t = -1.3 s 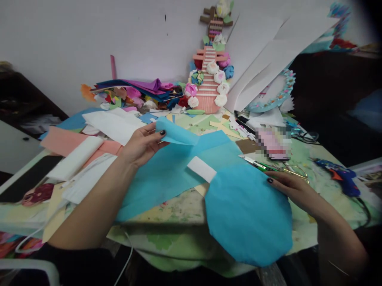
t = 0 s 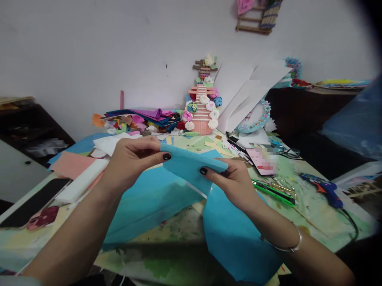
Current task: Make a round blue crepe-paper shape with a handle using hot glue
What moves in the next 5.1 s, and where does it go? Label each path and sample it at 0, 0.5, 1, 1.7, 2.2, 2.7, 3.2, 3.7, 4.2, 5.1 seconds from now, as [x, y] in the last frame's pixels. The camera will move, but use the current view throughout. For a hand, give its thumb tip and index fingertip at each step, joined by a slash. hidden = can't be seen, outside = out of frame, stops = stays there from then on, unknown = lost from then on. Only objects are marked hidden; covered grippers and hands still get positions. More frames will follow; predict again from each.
small folded blue crepe-paper piece: [190, 166] [161, 230] [173, 224] [181, 218] [180, 218] [176, 219] stops
left hand: [170, 157]/[169, 153] [180, 173]/[176, 176] [191, 177]/[186, 181] [191, 174]/[187, 175] [190, 176]/[186, 178] [189, 175]/[183, 177] [191, 185]/[186, 177] [191, 187]/[186, 168] [192, 188]/[193, 179] [192, 188]/[192, 180]
right hand: [203, 170]/[204, 177] [212, 190]/[206, 178] [214, 190]/[213, 192] [215, 186]/[210, 190] [203, 191]/[205, 188] [203, 191]/[206, 188] [204, 192]/[206, 189] [208, 193]/[204, 186] [211, 193]/[206, 192] [213, 194]/[207, 192]

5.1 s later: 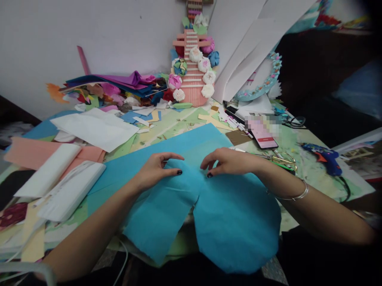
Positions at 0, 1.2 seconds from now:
small folded blue crepe-paper piece: [164, 207] [167, 198]
left hand: [183, 171]/[184, 161] [189, 165]/[190, 156]
right hand: [209, 176]/[202, 173] [206, 176]/[209, 178]

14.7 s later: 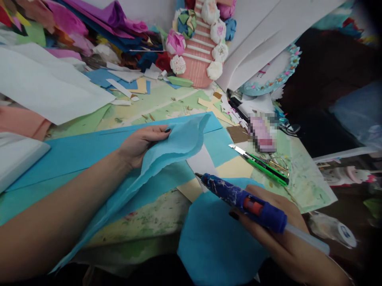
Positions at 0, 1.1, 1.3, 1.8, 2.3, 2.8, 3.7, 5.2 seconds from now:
small folded blue crepe-paper piece: [149, 171] [146, 175] [147, 175] [149, 175] [148, 175] [148, 177] [150, 179] [156, 176]
blue hot glue gun: [244, 202] [237, 186] [241, 188] [244, 177] [249, 175] [239, 187] [246, 183] [250, 205]
right hand: [244, 212]/[248, 220] [232, 195]/[235, 200] [236, 199]/[238, 203] [236, 189]/[239, 193] [238, 188]/[242, 193] [234, 196]/[241, 204] [241, 197]/[248, 204] [253, 220]/[256, 225]

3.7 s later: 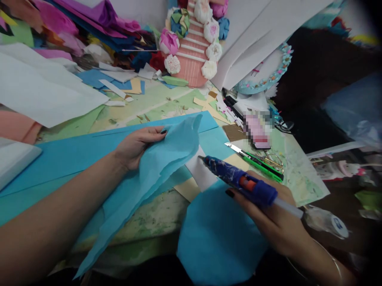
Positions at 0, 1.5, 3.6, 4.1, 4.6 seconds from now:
small folded blue crepe-paper piece: [146, 180] [153, 177] hidden [149, 171] [144, 171]
blue hot glue gun: [241, 180] [245, 202] [263, 163] [249, 144] [336, 154]
right hand: [236, 195]/[243, 201] [248, 216]/[252, 221] [238, 175]/[243, 164] [231, 160]/[235, 150] [316, 158]/[322, 157]

